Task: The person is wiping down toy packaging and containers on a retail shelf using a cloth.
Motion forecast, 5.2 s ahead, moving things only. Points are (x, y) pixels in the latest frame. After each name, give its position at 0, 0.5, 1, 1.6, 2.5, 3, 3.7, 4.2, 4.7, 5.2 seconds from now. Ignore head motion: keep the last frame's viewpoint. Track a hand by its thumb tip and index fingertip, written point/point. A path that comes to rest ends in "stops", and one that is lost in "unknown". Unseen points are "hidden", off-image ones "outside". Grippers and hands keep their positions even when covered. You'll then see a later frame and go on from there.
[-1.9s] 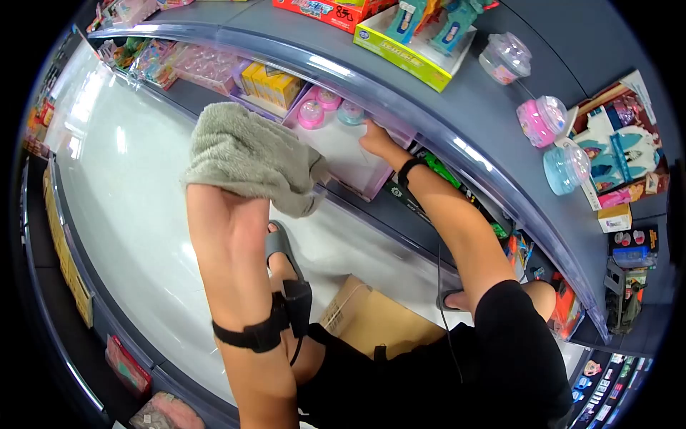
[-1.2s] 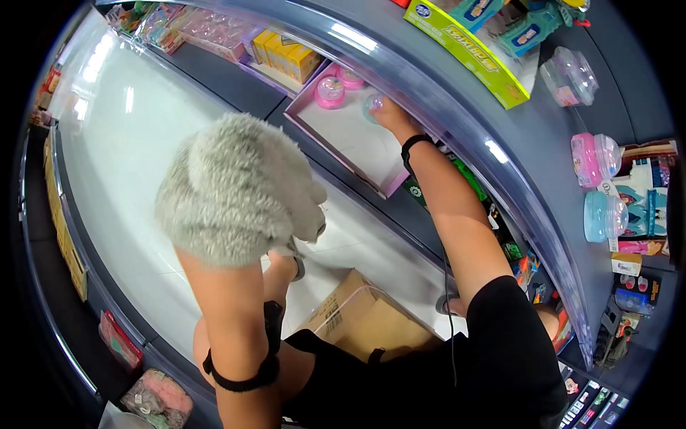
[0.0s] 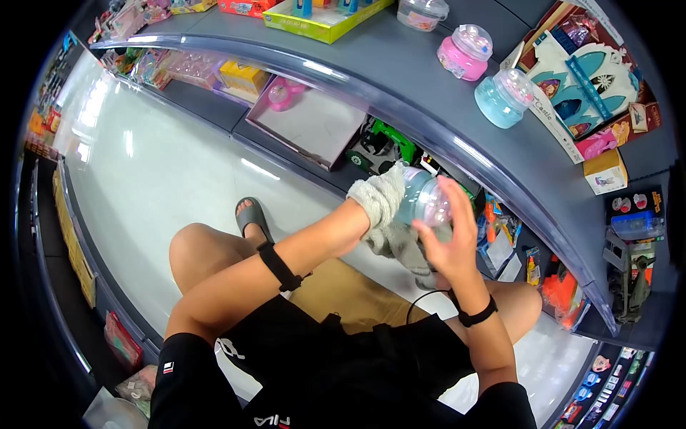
gray-green cloth: (384, 208) (366, 205) (373, 221) (354, 200) (365, 212) (355, 199) (361, 208) (361, 207) (359, 200) (353, 200)
blue slime jar with clear domed lid: (421, 199) (403, 220) (405, 205) (392, 202) (404, 200) (400, 196) (406, 197) stops
left hand: (396, 171)/(412, 173) (380, 173)/(402, 180) (408, 214)/(412, 196) (380, 204)/(387, 179) (396, 207)/(404, 192) (381, 213)/(393, 185) (403, 222)/(414, 188) (400, 220)/(412, 189) (394, 217)/(408, 179) (379, 219)/(403, 184)
right hand: (416, 221)/(442, 180) (397, 244)/(415, 192) (408, 196)/(413, 178) (393, 225)/(412, 172) (394, 228)/(419, 173) (395, 231)/(422, 165) (386, 237)/(431, 175) (387, 231)/(427, 180) stops

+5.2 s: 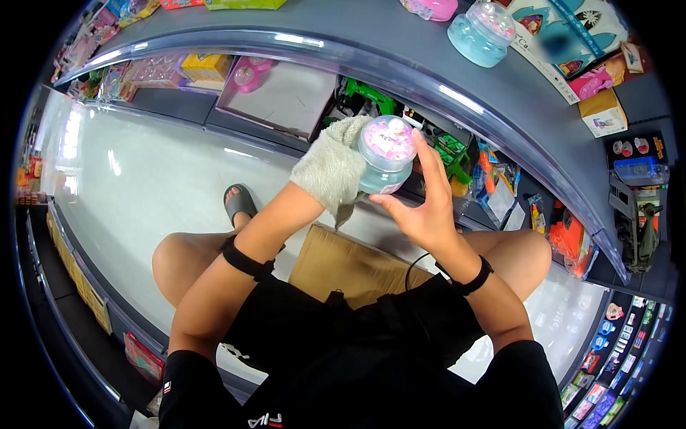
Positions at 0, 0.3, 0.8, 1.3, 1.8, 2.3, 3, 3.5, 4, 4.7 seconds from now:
gray-green cloth: (330, 168) (330, 170) (336, 169) (333, 167) (331, 167) (323, 163) (326, 155) (332, 157) (337, 154) (329, 165)
blue slime jar with clear domed lid: (386, 153) (383, 155) (387, 155) (387, 158) (387, 158) (371, 174) (364, 189) (360, 204) (357, 203) (381, 172)
left hand: (362, 184)/(382, 142) (363, 185)/(382, 141) (366, 192)/(386, 140) (362, 196)/(379, 141) (361, 194)/(374, 144) (362, 172)/(364, 154) (355, 147)/(366, 132) (373, 163)/(380, 148) (372, 150)/(388, 152) (372, 149)/(382, 131)
right hand: (374, 197)/(410, 130) (373, 199)/(410, 132) (371, 198)/(411, 129) (373, 200)/(409, 134) (372, 200)/(410, 133) (364, 225)/(394, 136) (360, 232)/(382, 134) (360, 235)/(369, 161) (362, 239)/(365, 165) (383, 207)/(385, 141)

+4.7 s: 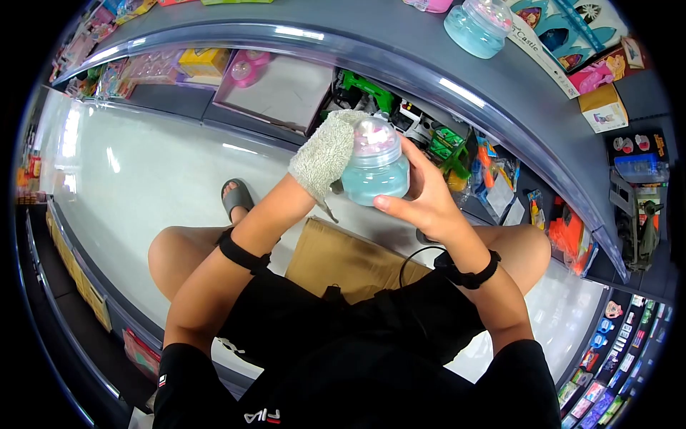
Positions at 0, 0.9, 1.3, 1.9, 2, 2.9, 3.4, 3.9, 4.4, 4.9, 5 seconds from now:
gray-green cloth: (323, 157) (321, 154) (321, 154) (347, 180) (349, 176) (320, 162) (339, 166) stops
blue slime jar with clear domed lid: (375, 163) (370, 173) (372, 166) (398, 145) (399, 144) (371, 159) (392, 136) (387, 136) (385, 137) (398, 132) (396, 134)
left hand: (366, 140)/(376, 122) (363, 157)/(374, 127) (343, 156)/(353, 135) (361, 182)/(380, 157) (369, 191)/(381, 166) (353, 139)/(360, 134) (380, 175)/(381, 160) (371, 172)/(375, 149) (363, 171)/(373, 134) (373, 173)/(377, 143) (374, 177)/(382, 140)
right hand: (377, 199)/(380, 132) (379, 207)/(391, 124) (364, 204)/(387, 129) (382, 171)/(411, 127) (382, 169)/(407, 127) (364, 205)/(390, 120) (373, 168)/(400, 117) (367, 181)/(404, 115) (367, 178)/(407, 115) (379, 169)/(416, 110) (377, 169)/(412, 112)

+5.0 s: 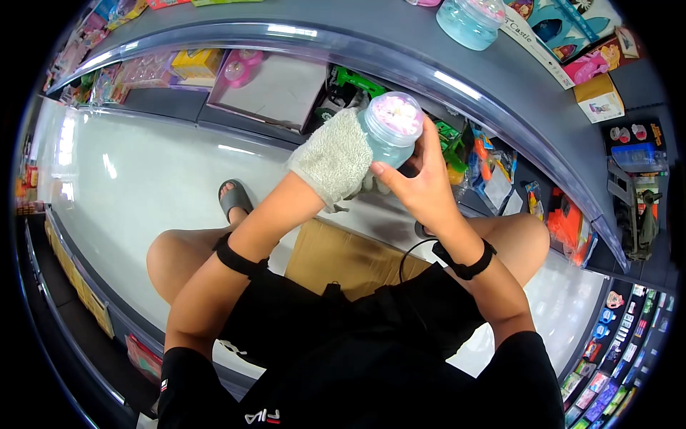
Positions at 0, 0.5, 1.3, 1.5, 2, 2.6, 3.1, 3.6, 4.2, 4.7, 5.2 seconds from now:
gray-green cloth: (331, 158) (330, 158) (326, 163) (326, 162) (319, 153) (311, 148) stops
blue slime jar with clear domed lid: (391, 128) (391, 129) (374, 136) (371, 138) (371, 132) (358, 118) stops
left hand: (371, 172)/(377, 135) (377, 154)/(371, 133) (336, 122)/(358, 121) (329, 118)/(358, 117) (325, 106)/(357, 106) (310, 101)/(344, 95) stops
right hand: (372, 164)/(406, 106) (387, 157)/(408, 104) (407, 184)/(401, 105) (404, 186)/(394, 107) (398, 172)/(395, 102) (422, 157)/(396, 106) (409, 164)/(397, 111) (417, 147)/(400, 108) (419, 148)/(399, 119) (421, 143)/(402, 121) (440, 129)/(398, 116)

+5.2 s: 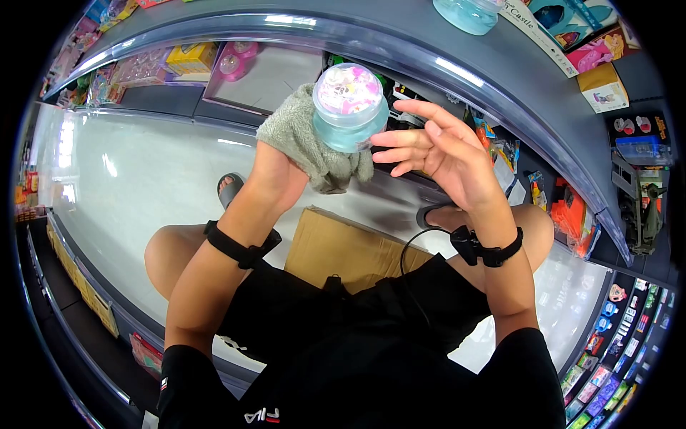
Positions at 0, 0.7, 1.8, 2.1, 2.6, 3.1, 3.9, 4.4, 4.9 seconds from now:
gray-green cloth: (302, 140) (302, 140) (329, 147) (323, 143) (321, 150) (315, 141) (319, 153) (328, 147) (322, 145)
blue slime jar with clear domed lid: (349, 107) (345, 102) (387, 126) (382, 129) (369, 147) (367, 147) (365, 134) (382, 124) (376, 123)
left hand: (302, 93)/(334, 88) (297, 93)/(328, 86) (369, 154)/(371, 114) (363, 153)/(366, 94) (370, 171)/(367, 115) (357, 135)/(359, 118) (343, 111)/(356, 111) (372, 152)/(365, 119) (358, 149)/(355, 104)
right hand: (438, 116)/(394, 103) (432, 158)/(398, 89) (368, 163)/(386, 102) (363, 164)/(391, 101) (361, 178)/(379, 117) (354, 190)/(371, 118) (358, 176)/(381, 109) (358, 166)/(383, 102) (361, 170)/(384, 102)

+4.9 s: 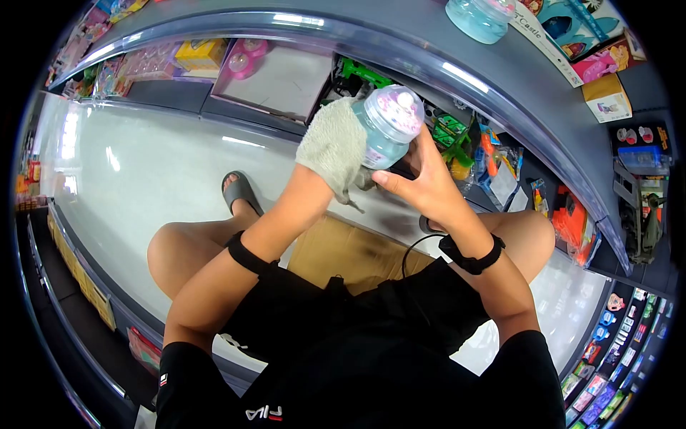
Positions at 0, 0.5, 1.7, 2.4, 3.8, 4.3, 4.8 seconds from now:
blue slime jar with clear domed lid: (387, 127) (393, 127) (391, 128) (401, 124) (390, 131) (390, 132) (385, 139)
left hand: (369, 150)/(367, 106) (377, 157)/(371, 126) (378, 131)/(369, 109) (375, 164)/(371, 118) (379, 164)/(377, 113) (376, 176)/(372, 105) (369, 156)/(370, 110)
right hand: (372, 171)/(396, 106) (374, 164)/(399, 107) (386, 167)/(391, 109) (405, 154)/(395, 111) (368, 174)/(406, 102) (369, 177)/(404, 105) (366, 184)/(396, 108)

